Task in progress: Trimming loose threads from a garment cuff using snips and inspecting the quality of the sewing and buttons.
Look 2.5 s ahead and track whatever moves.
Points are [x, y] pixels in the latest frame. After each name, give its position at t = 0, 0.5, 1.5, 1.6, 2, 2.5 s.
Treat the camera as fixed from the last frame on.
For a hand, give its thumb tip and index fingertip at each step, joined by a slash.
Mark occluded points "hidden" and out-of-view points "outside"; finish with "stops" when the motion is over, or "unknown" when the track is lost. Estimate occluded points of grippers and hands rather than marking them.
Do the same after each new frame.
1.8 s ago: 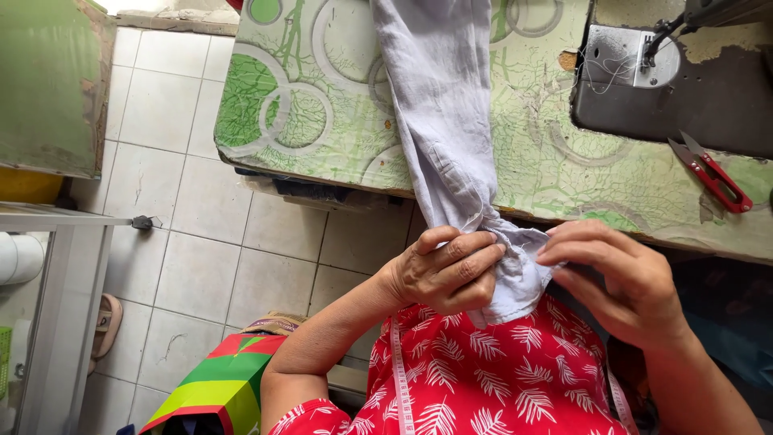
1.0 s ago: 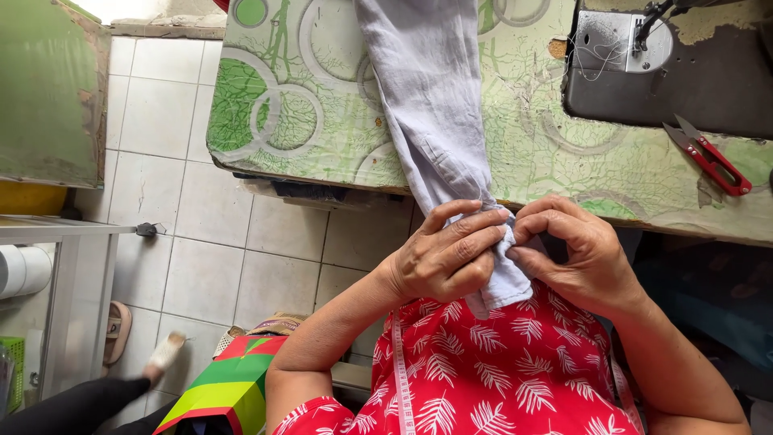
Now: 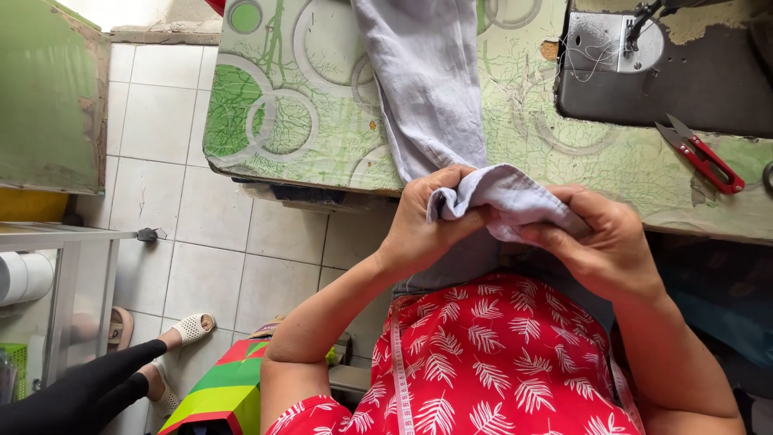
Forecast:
pale lavender long-sleeved shirt: [435, 115] [435, 114] [417, 71] [426, 62] [432, 44] outside
left hand: [495, 211]/[488, 193] [492, 187]/[483, 194] [534, 116]/[534, 114] [575, 134]/[553, 103] [589, 132]/[565, 98] [584, 101]/[613, 34]
right hand: [527, 234]/[528, 204] [532, 232]/[522, 220] [542, 212]/[595, 135] [565, 210]/[582, 160] [591, 194]/[609, 169] [586, 156]/[594, 119]

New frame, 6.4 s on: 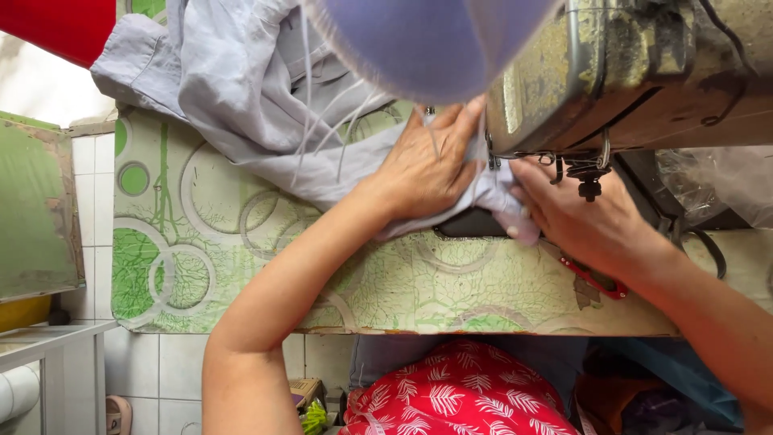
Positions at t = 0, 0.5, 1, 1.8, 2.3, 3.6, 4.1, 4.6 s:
pale lavender long-sleeved shirt: [260, 121] [280, 153] [285, 126] [285, 142] [279, 132] [286, 131] [286, 130] [280, 131]
left hand: [485, 159]/[484, 99] [480, 166]/[483, 107] [505, 231]/[494, 187] [509, 235]/[494, 182] [508, 234]/[497, 183] [497, 207]/[496, 177] [493, 206]/[494, 178] [491, 220]/[490, 219]
right hand: [518, 184]/[515, 167] [519, 213]/[503, 177] [513, 204]/[507, 161] [512, 193]/[506, 156] [515, 195]/[510, 154] unknown

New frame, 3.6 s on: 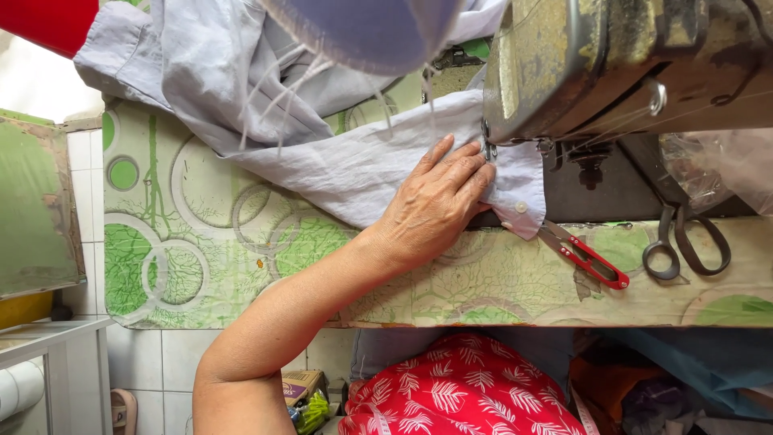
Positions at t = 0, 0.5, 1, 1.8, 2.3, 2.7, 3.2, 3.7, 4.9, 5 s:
pale lavender long-sleeved shirt: [275, 121] [275, 119] [267, 120] [264, 119] [258, 118] stops
left hand: [494, 197]/[494, 166] [490, 196]/[492, 167] [488, 211]/[487, 210] [485, 173]/[488, 183] [479, 224]/[491, 207] [485, 226]/[488, 212] [474, 225]/[489, 217] [476, 180]/[474, 193] [459, 187]/[470, 152] [450, 180]/[468, 153]

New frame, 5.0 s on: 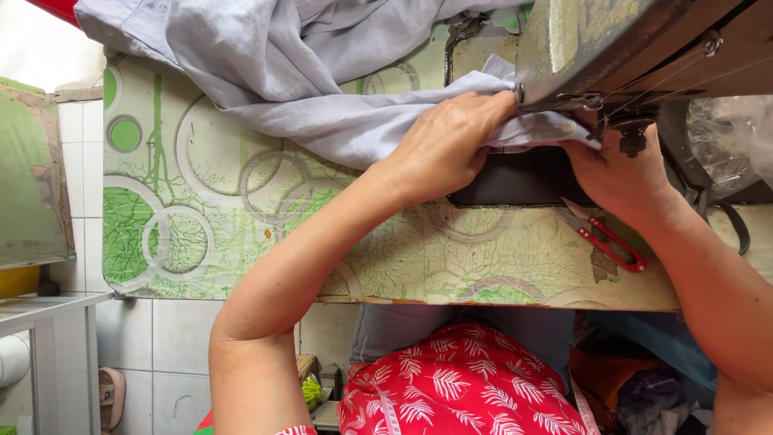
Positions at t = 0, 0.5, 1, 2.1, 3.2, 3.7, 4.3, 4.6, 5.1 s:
left hand: [474, 152]/[497, 123] [495, 114]/[499, 123] [485, 140]/[511, 111] [511, 136]/[503, 137] [505, 148]/[514, 139] [498, 177]/[498, 170] [498, 192]/[508, 183] [503, 202]/[513, 183] [495, 182]/[515, 157]
right hand: [579, 131]/[556, 114] [580, 124]/[564, 129] [586, 127]/[563, 124] [562, 116]/[564, 132] [541, 156]/[533, 133] [537, 188]/[517, 173] [594, 195]/[526, 186] [526, 179]/[519, 160] [529, 182]/[519, 160]

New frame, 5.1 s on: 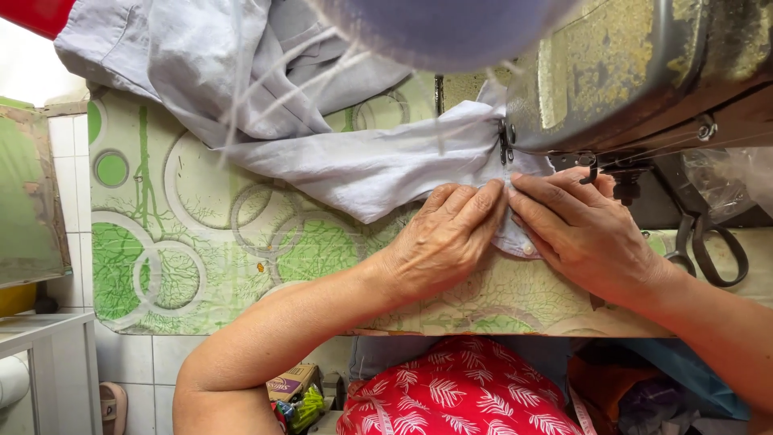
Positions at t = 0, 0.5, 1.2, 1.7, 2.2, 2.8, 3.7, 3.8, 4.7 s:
left hand: [488, 219]/[507, 193] [498, 216]/[497, 211] [492, 207]/[503, 188] [496, 197]/[500, 183] [493, 193]/[502, 173] [495, 196]/[504, 190] [494, 182]/[502, 178] [495, 187]/[504, 188] [499, 184]/[508, 179]
right hand: [523, 215]/[512, 192] [525, 210]/[517, 193] [533, 205]/[514, 178] [529, 200]/[515, 175] [532, 196]/[516, 164] [534, 202]/[514, 177] [534, 189]/[516, 165] [538, 190]/[519, 162] [544, 181]/[523, 153]

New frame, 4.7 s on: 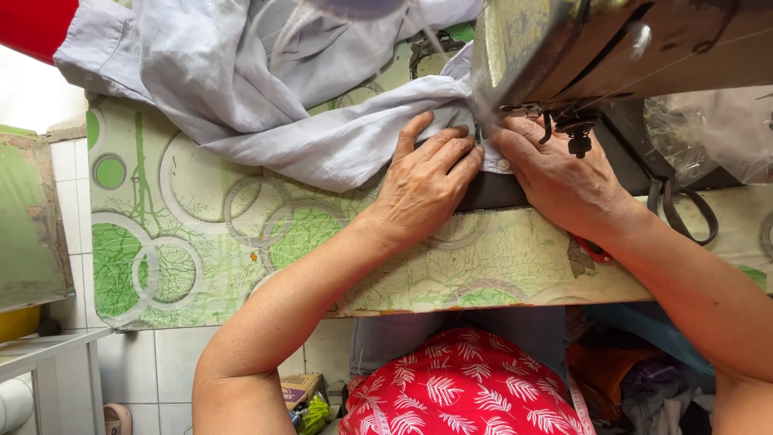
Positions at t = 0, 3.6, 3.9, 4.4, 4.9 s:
pale lavender long-sleeved shirt: [256, 92] [254, 200] [237, 212] [255, 205] [266, 203]
red thread snips: [591, 250] [591, 250] [539, 226] [455, 270] [424, 276]
left hand: [471, 156]/[478, 152] [396, 275]/[382, 239] [376, 268]/[382, 260] [419, 264]/[412, 256] [432, 274]/[424, 263]
right hand: [517, 157]/[495, 132] [606, 243]/[607, 221] [566, 219]/[564, 203] [494, 256]/[476, 246] [457, 279]/[446, 271]

